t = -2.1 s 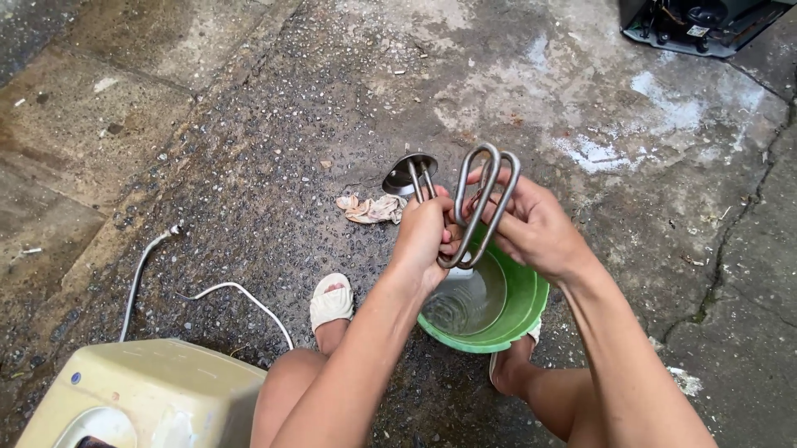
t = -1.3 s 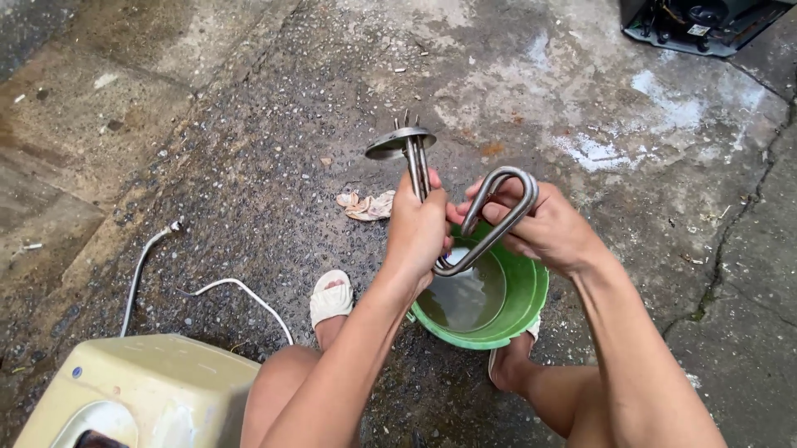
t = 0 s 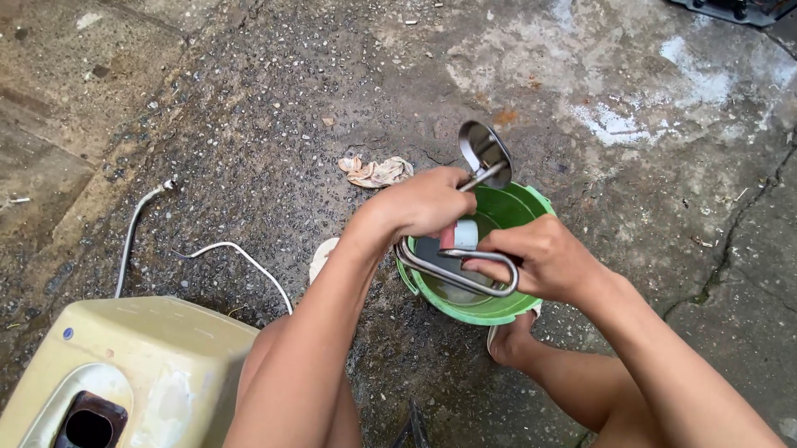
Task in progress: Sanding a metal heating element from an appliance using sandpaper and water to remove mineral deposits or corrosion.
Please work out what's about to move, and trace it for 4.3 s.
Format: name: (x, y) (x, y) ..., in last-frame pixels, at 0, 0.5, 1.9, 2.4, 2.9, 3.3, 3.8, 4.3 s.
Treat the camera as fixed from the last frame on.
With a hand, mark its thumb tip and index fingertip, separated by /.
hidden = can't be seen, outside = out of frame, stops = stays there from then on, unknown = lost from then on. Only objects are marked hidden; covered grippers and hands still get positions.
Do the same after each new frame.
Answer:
looped metal heating element: (468, 224) (473, 250) (518, 217) (503, 217) (499, 219) (498, 216) (490, 225) (474, 194)
folded dark red sandpaper: (527, 248) (518, 278) (507, 256) (489, 255) (486, 257) (484, 254) (485, 272) (502, 276)
left hand: (469, 201)/(470, 206) (501, 223)/(492, 241) (518, 149)/(535, 153) (501, 143)/(516, 149) (499, 141)/(511, 148) (491, 138)/(508, 146) (497, 150)/(518, 157) (458, 108)/(468, 100)
right hand: (473, 263)/(478, 259) (486, 295)/(476, 294) (498, 246)/(481, 252) (475, 252)/(463, 242) (465, 237)/(457, 242) (468, 223)/(463, 234) (457, 235)/(451, 232) (466, 239)/(445, 242)

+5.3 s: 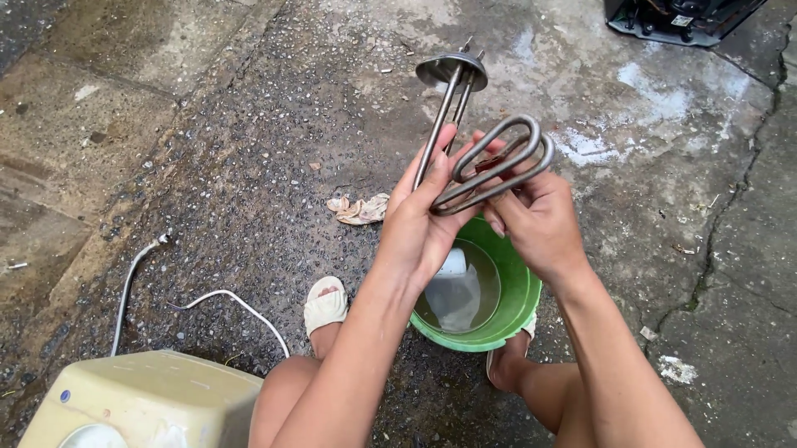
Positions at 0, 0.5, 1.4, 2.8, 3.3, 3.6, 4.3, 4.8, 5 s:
looped metal heating element: (476, 149) (460, 139) (462, 151) (430, 132) (459, 152) (468, 157) (459, 156) (451, 156) (448, 157)
folded dark red sandpaper: (504, 174) (528, 181) (540, 175) (563, 184) (529, 200) (525, 194) (502, 190) stops
left hand: (443, 155)/(452, 126) (434, 155)/(439, 114) (437, 166)/(440, 128) (404, 151)/(387, 122) (431, 166)/(442, 139) (439, 169)/(449, 143) (435, 170)/(444, 143) (426, 176)/(432, 153) (425, 177)/(431, 153)
right hand: (486, 178)/(480, 141) (520, 193)/(506, 169) (526, 176)/(534, 151) (564, 186)/(556, 143) (508, 199)/(508, 158) (509, 194)/(509, 166) (502, 190)/(491, 170) (495, 182)/(486, 165) (495, 183)/(484, 166)

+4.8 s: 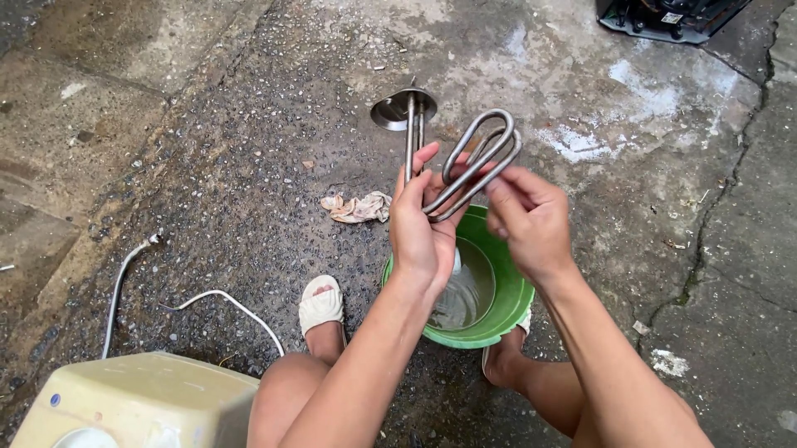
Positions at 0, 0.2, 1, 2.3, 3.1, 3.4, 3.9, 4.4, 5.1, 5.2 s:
looped metal heating element: (448, 154) (445, 156) (445, 150) (443, 150) (443, 145) (442, 148) (443, 153) (440, 148) (421, 151) (412, 155)
folded dark red sandpaper: (504, 187) (505, 188) (501, 184) (494, 190) (509, 165) (494, 181) (488, 178) (483, 173) (552, 174) (547, 175)
left hand: (423, 174)/(429, 151) (422, 175)/(428, 151) (423, 169)/(427, 143) (420, 171)/(424, 144) (421, 164)/(427, 136) (415, 168)/(423, 141) (412, 171)/(424, 144) (415, 172)/(422, 156) (373, 135)/(408, 141) (399, 142)/(369, 127)
right hand: (492, 180)/(483, 163) (492, 181)/(481, 164) (486, 177)/(476, 162) (481, 187)/(470, 174) (488, 169)/(474, 156) (481, 180)/(469, 166) (481, 175)/(470, 165) (481, 171)/(469, 156) (565, 191)/(555, 152) (552, 201)/(548, 162)

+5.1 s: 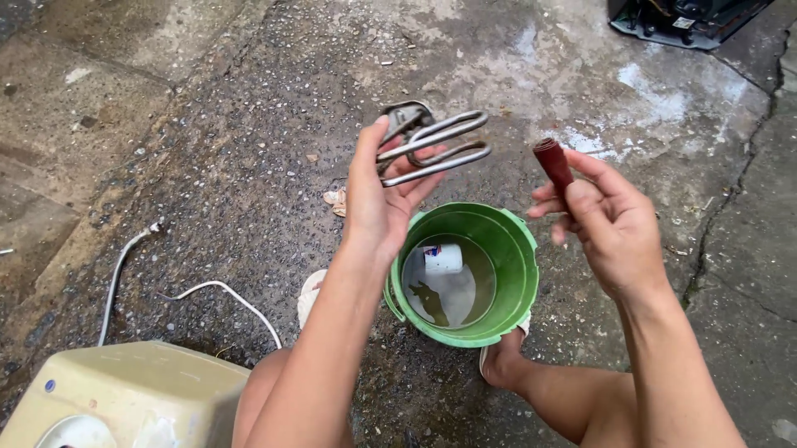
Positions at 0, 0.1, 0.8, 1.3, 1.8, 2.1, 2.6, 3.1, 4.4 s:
looped metal heating element: (426, 144) (416, 148) (415, 162) (399, 129) (420, 142) (422, 138) (435, 147) (469, 158) (505, 163)
folded dark red sandpaper: (557, 172) (551, 173) (481, 207) hidden hidden hidden (517, 214) (558, 142) (531, 187)
left hand: (378, 126)/(413, 134) (404, 134)/(374, 119) (417, 140)/(398, 129) (408, 118)/(386, 108) (401, 171)/(405, 138) (396, 177)/(397, 137) (420, 190)/(417, 155) (460, 191)/(454, 163) (490, 186)/(495, 163)
right hand: (570, 190)/(561, 150) (556, 200)/(553, 160) (481, 215)/(476, 210) (466, 314)/(458, 308) (447, 326)/(451, 328) (482, 311)/(486, 314) (495, 179)/(469, 183) (514, 152)/(511, 158) (495, 202)/(491, 206)

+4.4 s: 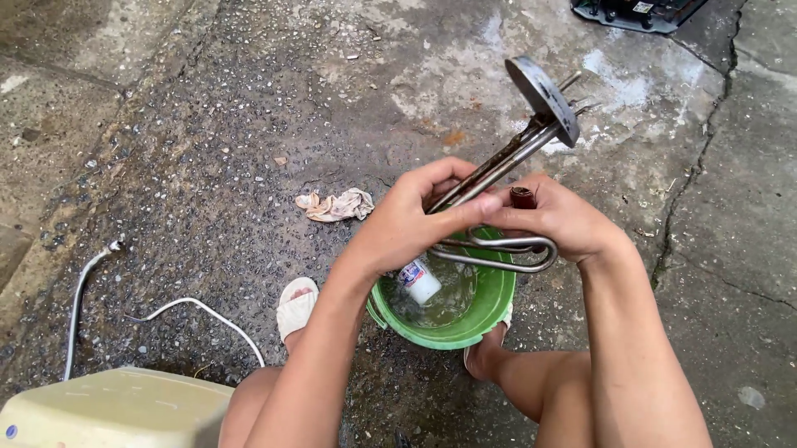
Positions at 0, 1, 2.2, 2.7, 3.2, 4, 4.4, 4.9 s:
looped metal heating element: (498, 180) (492, 133) (482, 153) (474, 231) (469, 124) (467, 121) (467, 113) (494, 150)
folded dark red sandpaper: (523, 200) (526, 172) (525, 170) (512, 207) (535, 190) (481, 166) (479, 155) (519, 138)
left hand: (489, 210)/(490, 183) (483, 156)/(474, 172) (472, 154)/(463, 213) (472, 180)/(462, 215) (423, 190)/(453, 152) (438, 152)/(459, 137) (435, 141)/(455, 126) (458, 154)/(486, 165)
right hand: (487, 217)/(482, 220) (505, 160)/(500, 142) (499, 154)/(488, 172) (487, 216)/(485, 229) (525, 173)/(561, 101) (476, 164)/(482, 163) (471, 151)/(480, 152) (520, 115)/(515, 108)

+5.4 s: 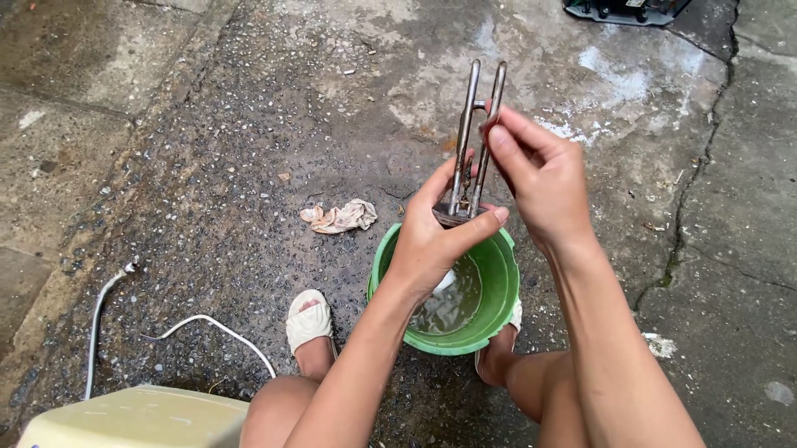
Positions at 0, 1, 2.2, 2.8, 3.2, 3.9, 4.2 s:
looped metal heating element: (474, 144) (462, 137) (484, 129) (482, 138) stops
folded dark red sandpaper: (496, 137) (468, 173) (490, 172) (488, 160) (486, 155) stops
left hand: (503, 217)/(471, 156) (469, 202)/(443, 146) (497, 216)/(465, 139) (482, 213)/(455, 147) stops
right hand: (492, 137)/(493, 108) (463, 176)/(465, 153) (495, 173)/(487, 141) (482, 158)/(476, 141) (485, 150)/(480, 132) (470, 157)/(465, 143) (465, 160)/(460, 146)

